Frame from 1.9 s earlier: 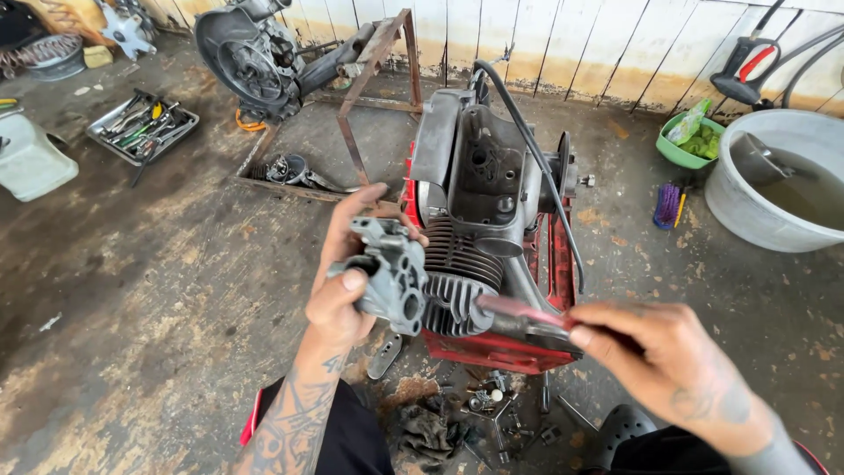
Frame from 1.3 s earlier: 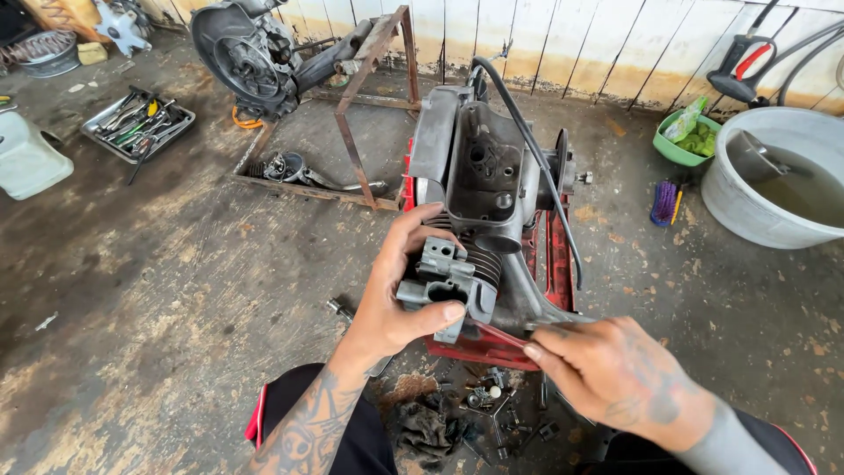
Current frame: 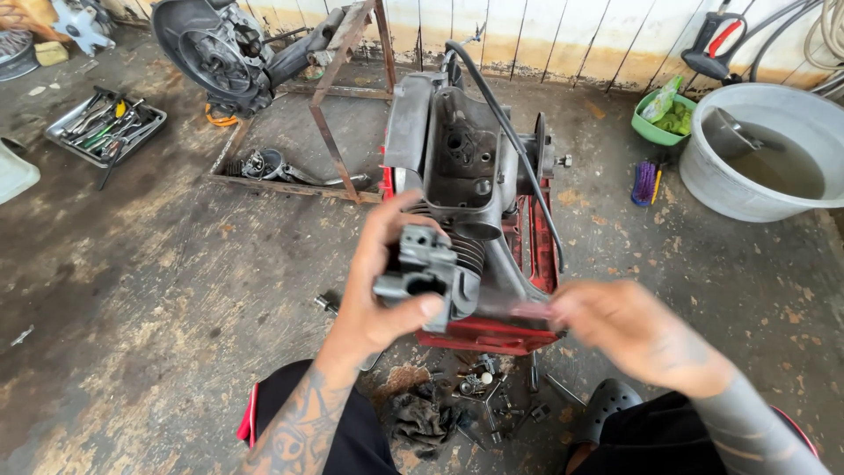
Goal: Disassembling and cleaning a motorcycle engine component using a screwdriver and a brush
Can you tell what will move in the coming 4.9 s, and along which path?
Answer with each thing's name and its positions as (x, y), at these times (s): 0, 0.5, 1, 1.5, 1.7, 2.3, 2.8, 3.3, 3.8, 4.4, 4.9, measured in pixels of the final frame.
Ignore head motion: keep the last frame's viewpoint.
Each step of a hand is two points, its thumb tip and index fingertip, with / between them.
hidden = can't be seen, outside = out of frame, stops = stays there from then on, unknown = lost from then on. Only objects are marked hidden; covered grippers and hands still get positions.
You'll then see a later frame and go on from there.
gray metal carburetor body: (422, 276) (393, 272) (424, 279) (393, 266) (397, 274) (407, 284) (420, 296) (439, 306) (451, 314) (436, 316) (443, 315)
red toothbrush: (554, 313) (519, 304) (491, 323) (495, 326) (495, 284) (474, 287) (495, 267) (496, 295) (508, 314) (563, 251) (525, 274)
left hand: (442, 308)/(418, 191) (357, 253)/(393, 188) (440, 286)/(418, 202) (343, 238)/(399, 194) (349, 240)/(411, 197) (361, 245)/(430, 212) (381, 249)/(436, 219) (426, 298)/(451, 237) (444, 325)/(457, 266) (433, 338)/(442, 273) (457, 340)/(455, 278)
right hand: (579, 296)/(559, 317) (542, 330)/(547, 309) (521, 346)/(516, 333) (521, 340)/(512, 321) (511, 314)/(504, 289) (490, 311)/(483, 290) (508, 299)/(503, 274) (527, 315)/(520, 290) (538, 328)/(521, 303) (576, 274)/(565, 246) (543, 279)/(532, 257)

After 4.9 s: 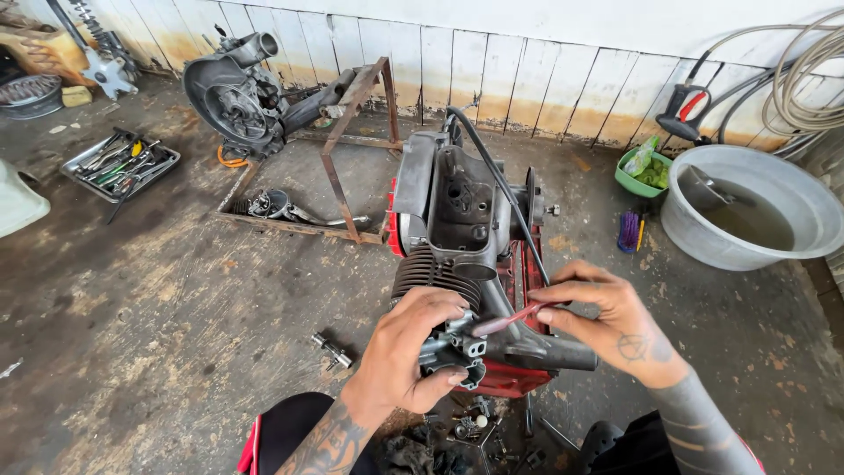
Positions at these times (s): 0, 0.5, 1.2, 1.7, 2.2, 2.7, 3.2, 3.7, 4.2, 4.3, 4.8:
gray metal carburetor body: (452, 348) (447, 352) (463, 353) (466, 331) (478, 308) (476, 297) (450, 299) (414, 353) (399, 430) (374, 441) (307, 449)
red toothbrush: (525, 313) (555, 266) (506, 289) (497, 287) (537, 286) (538, 278) (521, 282) (512, 370) (514, 375) (549, 370) outside
left hand: (465, 372)/(463, 314) (449, 374)/(451, 314) (474, 384)/(473, 321) (482, 359)/(464, 296) (459, 312)/(452, 254) (462, 329)/(465, 264) (436, 303)/(440, 267) (412, 357)/(412, 320) (397, 433)/(392, 396) (375, 448)/(368, 410) (286, 424)/(313, 424)
right hand: (542, 318)/(531, 296) (559, 288)/(549, 276) (491, 341)/(484, 330) (489, 351)/(485, 296) (515, 320)/(519, 280) (514, 312)/(514, 276) (522, 323)/(494, 291) (517, 382)/(518, 375) (532, 400)/(545, 402) (560, 401)/(576, 414) outside

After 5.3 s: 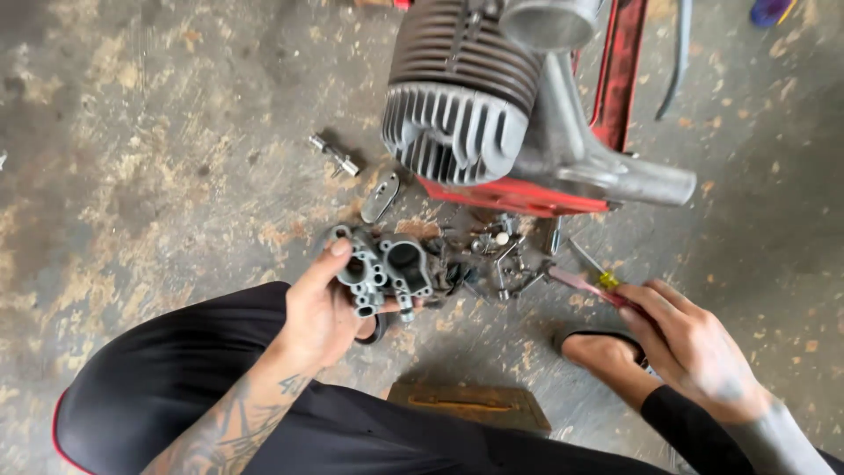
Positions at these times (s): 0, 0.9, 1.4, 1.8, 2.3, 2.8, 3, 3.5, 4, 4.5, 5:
gray metal carburetor body: (380, 270) (319, 132) (128, 93) (138, 140) (97, 138) (195, 142) (173, 148) (189, 117) (159, 123) (273, 138) (276, 127)
red toothbrush: (600, 293) (489, 215) (410, 114) (364, 154) (350, 165) (378, 162) (363, 176) (362, 168) (442, 143) (489, 117) (413, 202)
left hand: (342, 246)/(387, 230) (215, 158)/(277, 50) (46, 156)/(53, 56) (54, 213)/(53, 69) outside/(8, 72) (125, 186)/(127, 80) (150, 219)/(108, 99) (128, 157)/(125, 86) (18, 146)/(142, 57) (164, 125)/(289, 72) (160, 120)/(291, 70)
right hand: (615, 335)/(610, 309) (538, 236)/(539, 214) (443, 162)/(447, 151) (388, 179)/(389, 158) (398, 187)/(395, 166) (416, 189)/(420, 173) (393, 209)/(400, 198) (407, 209)/(416, 190) (483, 176)/(488, 162) (527, 147)/(538, 116) (480, 217)/(477, 203)

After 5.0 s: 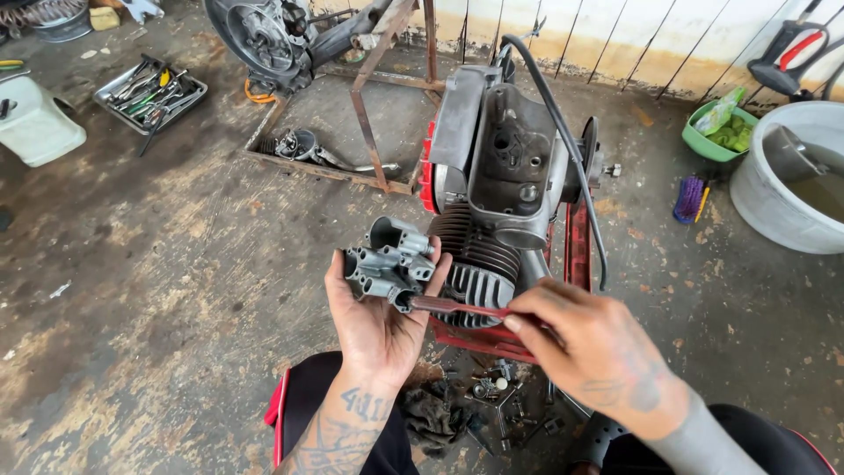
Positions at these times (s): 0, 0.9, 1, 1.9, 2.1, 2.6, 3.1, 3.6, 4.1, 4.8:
gray metal carburetor body: (390, 263) (370, 258) (395, 266) (400, 281) (374, 284) (429, 299) (439, 285) (411, 295) (419, 347) (471, 343)
red toothbrush: (475, 310) (483, 326) (472, 325) (450, 326) (451, 341) (462, 346) (479, 346) (575, 450) (526, 431) outside
left hand: (336, 254)/(402, 233) (317, 252)/(376, 223) (338, 255)/(405, 230) (344, 280)/(408, 239) (314, 293)/(381, 239) (395, 317)/(402, 262) (384, 276)/(426, 260) (341, 291)/(409, 261) (348, 352)/(400, 314) (393, 340)/(464, 307)
right hand: (517, 322)/(514, 313) (520, 353)/(511, 333) (502, 347)/(500, 332) (472, 341)/(468, 357) (482, 356)/(476, 367) (481, 362)/(472, 360) (495, 381)/(489, 363) outside/(599, 464) (564, 469)/(562, 443) outside

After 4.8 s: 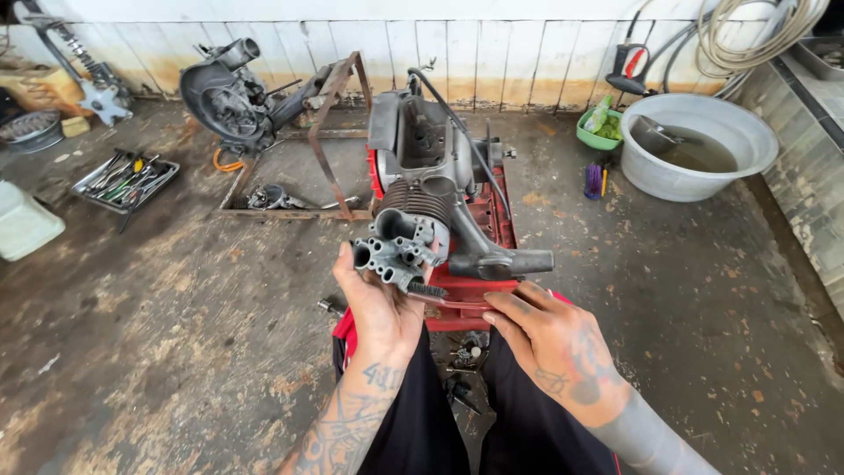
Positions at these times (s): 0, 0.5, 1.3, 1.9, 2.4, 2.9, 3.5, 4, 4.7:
gray metal carburetor body: (400, 249) (420, 264) (409, 309) (409, 327) (419, 337) (404, 327) (405, 337) (404, 338) (399, 329)
red toothbrush: (462, 303) (460, 297) (441, 335) (433, 344) (446, 349) (430, 354) (436, 372) (425, 366) (426, 350)
left hand: (345, 250)/(392, 230) (377, 260)/(405, 246) (376, 299)/(400, 298) (384, 319)/(396, 319) (393, 330)/(404, 328) (377, 319)/(395, 309) (377, 329)/(393, 323) (374, 328)/(389, 327) (371, 325)/(392, 314)
right hand: (496, 318)/(493, 298) (477, 306)/(477, 292) (451, 345)/(452, 337) (444, 354)/(443, 351) (458, 360)/(458, 358) (445, 365)/(443, 369) (443, 367)/(439, 385) (437, 372)/(434, 384) (437, 364)/(438, 355)

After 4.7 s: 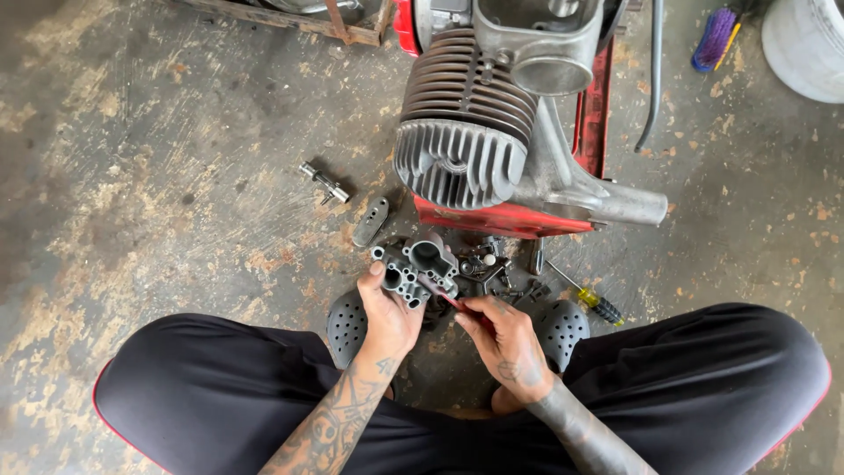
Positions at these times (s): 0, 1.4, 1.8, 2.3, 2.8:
gray metal carburetor body: (415, 270) (366, 240) (407, 257) (413, 240) (446, 248)
red toothbrush: (448, 298) (470, 297) (460, 302) (463, 309) (459, 298)
left hand: (374, 261)/(407, 245) (319, 241)/(361, 219) (371, 256)/(392, 234) (353, 236)/(397, 220) (396, 251)/(418, 238)
right hand: (462, 321)/(464, 307) (484, 321)/(484, 305) (476, 323)/(472, 305) (481, 327)/(482, 307) (481, 320)/(484, 300)

